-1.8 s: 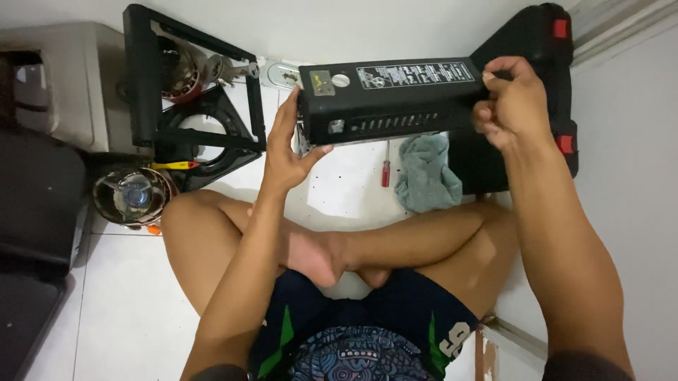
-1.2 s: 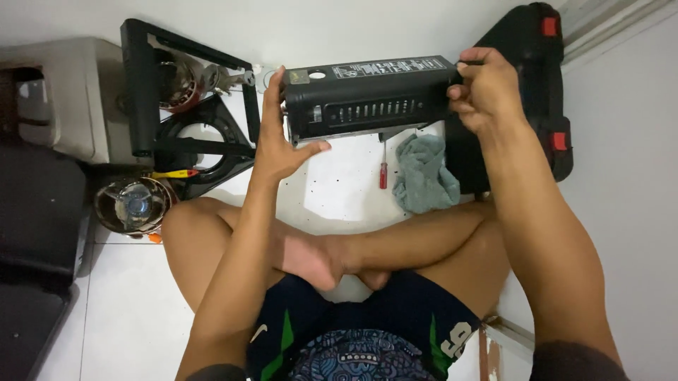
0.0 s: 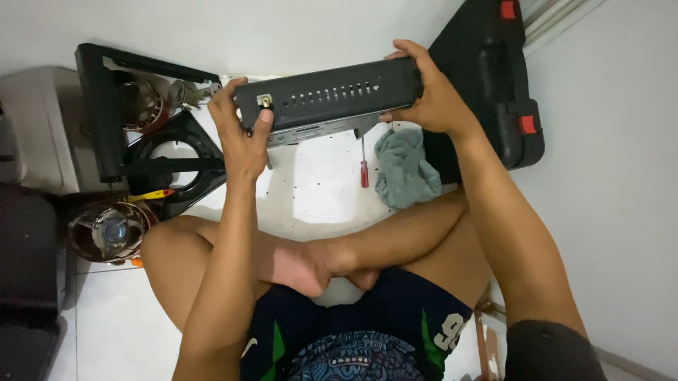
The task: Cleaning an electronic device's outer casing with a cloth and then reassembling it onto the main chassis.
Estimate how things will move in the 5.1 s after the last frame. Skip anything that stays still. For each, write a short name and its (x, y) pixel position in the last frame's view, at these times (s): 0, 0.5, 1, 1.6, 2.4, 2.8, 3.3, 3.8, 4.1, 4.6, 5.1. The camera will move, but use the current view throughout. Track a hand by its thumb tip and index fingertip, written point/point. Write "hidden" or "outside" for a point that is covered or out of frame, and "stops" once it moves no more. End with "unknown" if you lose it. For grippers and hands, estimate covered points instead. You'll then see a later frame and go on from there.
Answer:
black portable stove body with vented casing: (326, 102) (320, 108) (323, 119) (310, 197) stops
left hand: (269, 109)/(244, 80) (289, 144)/(237, 80) (285, 154)/(242, 90) (210, 173)/(238, 172) (276, 189)/(247, 172) (260, 202)/(236, 168) (253, 206)/(224, 163) (260, 202)/(233, 165) (260, 199)/(237, 167) (257, 203)/(239, 169) (257, 203)/(237, 163)
right hand: (384, 126)/(395, 44) (373, 136)/(384, 67) (368, 147)/(385, 89) (368, 217)/(364, 183) (357, 179)/(361, 178) (352, 203)/(367, 161) (360, 192)/(369, 175) (360, 198)/(370, 168) (351, 208)/(362, 171) (355, 200)/(366, 175) (354, 201)/(368, 173)

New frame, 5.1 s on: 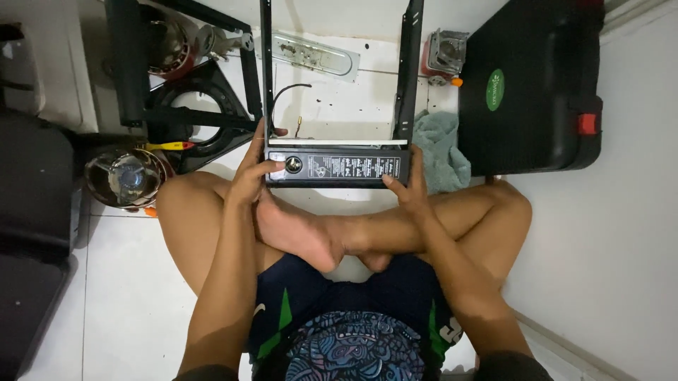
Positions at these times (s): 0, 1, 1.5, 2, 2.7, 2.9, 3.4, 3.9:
black portable stove body with vented casing: (337, 164) (326, 155) (320, 151) (332, 80) (383, 92) (393, 97) (377, 116) (370, 129)
left hand: (282, 165)/(265, 119) (262, 138)/(267, 138) (252, 116)/(257, 133) (209, 100)/(249, 105) (315, 136)/(270, 23) (325, 143)/(287, 29) (322, 150)/(288, 68) (322, 154)/(294, 93)
right hand: (384, 176)/(402, 148) (368, 204)/(404, 132) (375, 171)/(390, 136) (393, 123)/(436, 54) (456, 121)/(477, 64) (462, 129)/(475, 82) (422, 147)/(448, 106) (405, 164)/(466, 94)

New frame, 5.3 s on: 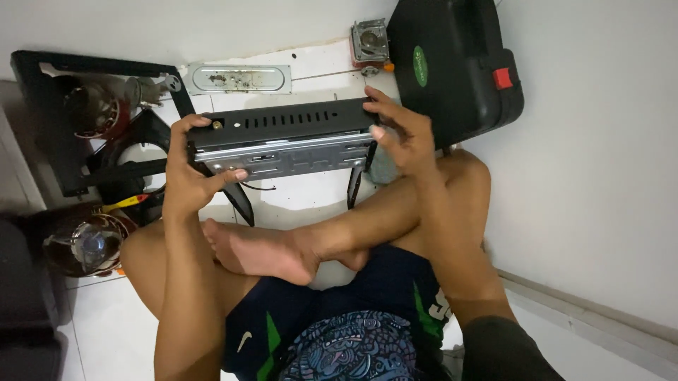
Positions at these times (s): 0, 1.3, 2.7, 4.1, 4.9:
left hand: (248, 170)/(206, 124) (215, 155)/(184, 112) (228, 149)/(197, 98) (238, 145)/(191, 101) (204, 159)/(194, 112)
right hand: (373, 132)/(365, 107) (367, 152)/(370, 110) (360, 148)/(371, 96) (379, 134)/(381, 97) (389, 130)/(377, 110)

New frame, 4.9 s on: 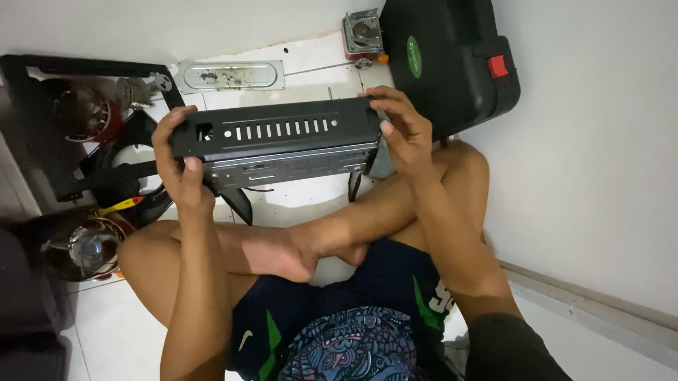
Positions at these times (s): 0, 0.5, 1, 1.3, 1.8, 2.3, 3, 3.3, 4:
left hand: (193, 162)/(181, 114) (191, 156)/(182, 116) (171, 158)/(191, 124) (167, 163)/(197, 125) (186, 159)/(199, 128) (181, 164)/(203, 129) (182, 166)/(197, 131) (177, 166)/(197, 136) (171, 173)/(201, 136)
right hand: (382, 125)/(369, 105) (381, 123)/(366, 99) (379, 118)/(360, 97) (381, 121)/(357, 99) (380, 126)/(356, 96) (382, 124)/(359, 95) (384, 118)/(361, 93) (386, 113)/(361, 103) (389, 119)/(357, 107)

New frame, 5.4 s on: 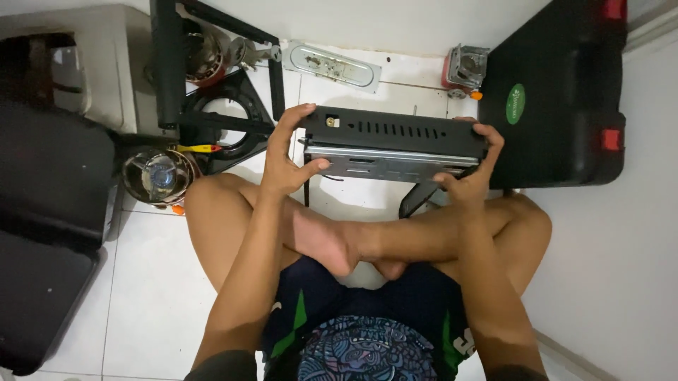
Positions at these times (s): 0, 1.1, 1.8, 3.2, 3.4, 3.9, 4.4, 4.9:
black portable stove body with vented casing: (392, 144) (393, 145) (394, 145) (445, 128) (439, 126) (415, 136) (396, 137) (385, 133)
left hand: (333, 162)/(312, 108) (334, 167)/(316, 130) (338, 167)/(307, 114) (403, 158)/(377, 89) (386, 151)/(366, 91) (353, 159)/(323, 102) (340, 164)/(302, 108) (324, 149)/(292, 97)
right hand: (426, 180)/(476, 128) (427, 170)/(481, 131) (430, 169)/(483, 129) (490, 167)/(531, 107) (485, 161)/(537, 111) (447, 168)/(514, 127) (443, 164)/(498, 153) (433, 165)/(484, 158)

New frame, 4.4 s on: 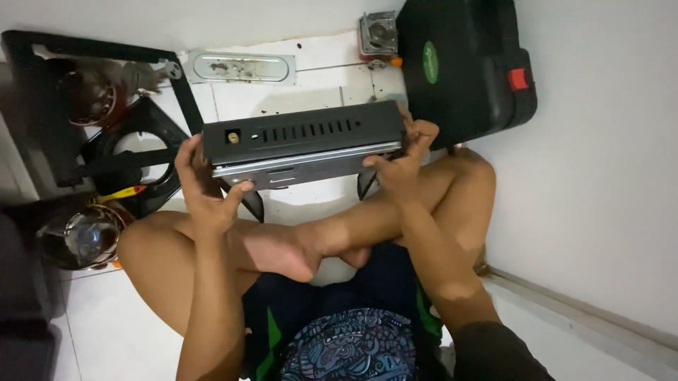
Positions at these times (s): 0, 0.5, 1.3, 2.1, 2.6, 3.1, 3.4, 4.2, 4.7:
black portable stove body with vented casing: (304, 145) (293, 143) (252, 128) (250, 128) (252, 132) (257, 134) (256, 134) (257, 133) (278, 145)
left hand: (258, 185)/(198, 139) (236, 175)/(184, 130) (181, 154)/(155, 115) (185, 157)/(149, 124) (185, 165)/(148, 133) (200, 170)/(160, 138) (201, 169)/(155, 135) (204, 171)/(165, 147) (225, 180)/(183, 154)
right hand: (357, 161)/(407, 137) (350, 164)/(397, 143) (287, 144)/(313, 94) (296, 135)/(324, 71) (297, 139)/(325, 87) (304, 138)/(326, 87) (305, 141)/(328, 89) (307, 139)/(330, 93) (343, 149)/(369, 118)

